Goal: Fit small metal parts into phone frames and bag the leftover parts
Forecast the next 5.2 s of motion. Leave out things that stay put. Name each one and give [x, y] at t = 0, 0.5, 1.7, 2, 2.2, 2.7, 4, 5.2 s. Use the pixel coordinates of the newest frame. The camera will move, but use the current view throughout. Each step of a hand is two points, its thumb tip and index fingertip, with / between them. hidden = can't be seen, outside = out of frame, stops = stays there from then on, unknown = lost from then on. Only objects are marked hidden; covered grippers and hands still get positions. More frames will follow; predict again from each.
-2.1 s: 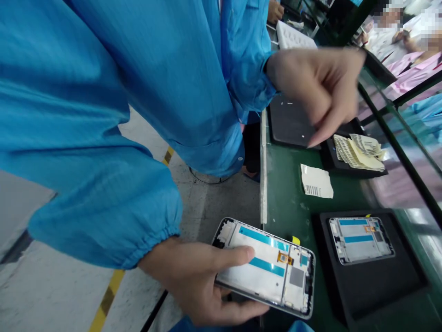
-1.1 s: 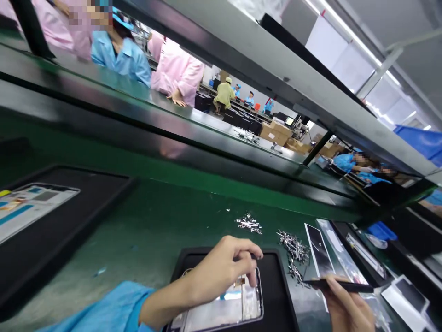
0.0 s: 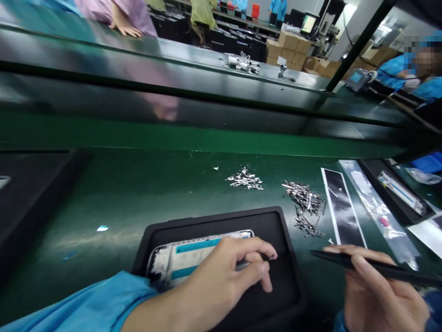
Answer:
black tweezers: [376, 267] [385, 285] [399, 276] [400, 275] [401, 274] [397, 272] outside outside
small thin metal part: [270, 257] hidden hidden hidden hidden hidden [353, 288] [357, 297]
left hand: [265, 266]/[276, 265] [328, 300]/[325, 315] [341, 281]/[343, 268] [339, 284]/[344, 269] [335, 288]/[344, 268] [333, 284]/[345, 267] [358, 291]/[356, 297] [363, 308]/[360, 307]
right hand: [352, 258]/[349, 258] [361, 271]/[363, 271] [377, 260]/[373, 260] [382, 260]/[378, 262] [381, 261]/[379, 261] [376, 258]/[373, 259] [401, 297]/[406, 297] [413, 311]/[417, 312]

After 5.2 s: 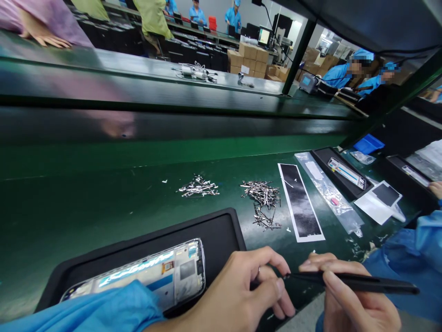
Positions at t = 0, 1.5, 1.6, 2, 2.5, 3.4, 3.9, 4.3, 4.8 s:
black tweezers: [354, 281] hidden [340, 296] [297, 307] [272, 325] [144, 306] [222, 275] [186, 308] [176, 309]
small thin metal part: [286, 276] [284, 278] [284, 280] [265, 319] [229, 330] [108, 258] hidden hidden hidden
left hand: [287, 284]/[290, 284] [287, 280]/[284, 291] [287, 284]/[285, 296] outside/[281, 308] outside [103, 272]/[112, 289] [172, 247]/[174, 261] [162, 254]/[162, 270] [162, 255]/[161, 271]

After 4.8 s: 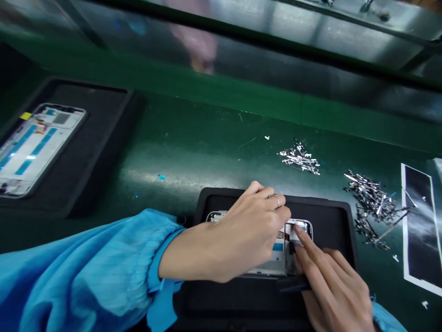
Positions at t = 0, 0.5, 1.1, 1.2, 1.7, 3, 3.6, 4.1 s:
black tweezers: [296, 285] [293, 281] [288, 280] [286, 278] [282, 276] [287, 277] [287, 279] [288, 273]
left hand: [279, 223]/[274, 236] [281, 219]/[277, 232] [275, 220]/[274, 234] [276, 221]/[275, 234] [277, 222]/[274, 236] [275, 218]/[273, 225] [276, 213]/[269, 227] [276, 213]/[269, 224]
right hand: [316, 273]/[292, 255] [313, 270]/[291, 254] [311, 268]/[291, 252] [310, 268]/[290, 250] [304, 271]/[288, 252] [305, 268]/[287, 249] [309, 269]/[288, 245] [306, 265]/[284, 251]

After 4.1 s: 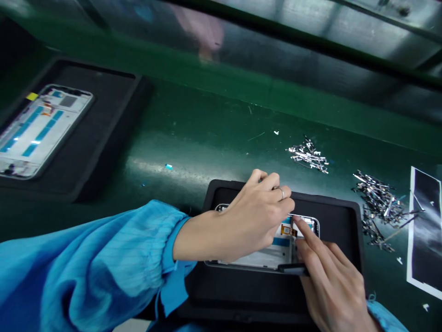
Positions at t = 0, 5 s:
black foam tray: [276, 251] [246, 182]
phone frame with blue tape strips: [264, 239] [237, 182]
left hand: [284, 210]/[276, 220] [75, 151]/[140, 142]

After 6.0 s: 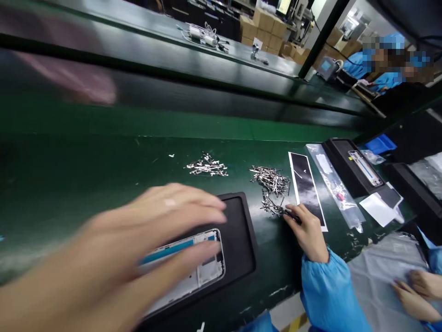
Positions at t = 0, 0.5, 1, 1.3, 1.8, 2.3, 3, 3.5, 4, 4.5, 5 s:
black tweezers: [293, 216] [298, 220] [316, 228] [323, 235] [323, 249] [326, 265] [366, 259] [343, 240] stops
small thin metal part: hidden [284, 215] [292, 219] [295, 232] [289, 252] [299, 232] hidden hidden hidden hidden hidden
left hand: [213, 231]/[223, 214] [282, 218]/[279, 216] [288, 223]/[289, 232] [304, 238]/[298, 247] [302, 255]/[296, 255] [305, 239]/[301, 245] [306, 239]/[305, 249] [298, 242]/[302, 238] [303, 238]/[305, 237] stops
right hand: [286, 214]/[284, 211] [287, 219]/[294, 227] [296, 223]/[293, 220] [299, 229]/[295, 235] [298, 240]/[295, 242] [301, 258]/[297, 252] [346, 252]/[337, 251] [328, 234]/[326, 232] [329, 234]/[328, 234] stops

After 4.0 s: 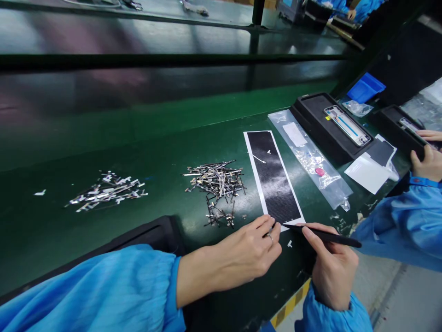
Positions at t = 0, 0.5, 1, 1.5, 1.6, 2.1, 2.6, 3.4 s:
black tweezers: [325, 235] [323, 234] [325, 234] [348, 255] [351, 261] [342, 283] [346, 297] [343, 299]
small thin metal part: hidden hidden hidden [275, 242] [274, 243] [272, 275] [270, 286] [268, 291]
left hand: [270, 247]/[276, 240] [271, 251]/[277, 242] [271, 251]/[279, 241] [268, 245]/[275, 255] [269, 253]/[278, 252] [265, 289]/[284, 277] [259, 303]/[282, 297] [256, 304]/[279, 308]
right hand: [305, 230]/[305, 228] [305, 228]/[304, 228] [308, 228]/[307, 229] [325, 245]/[325, 242] [323, 251]/[323, 250] [317, 277]/[315, 272] [320, 287]/[317, 286] [318, 292]/[316, 292]

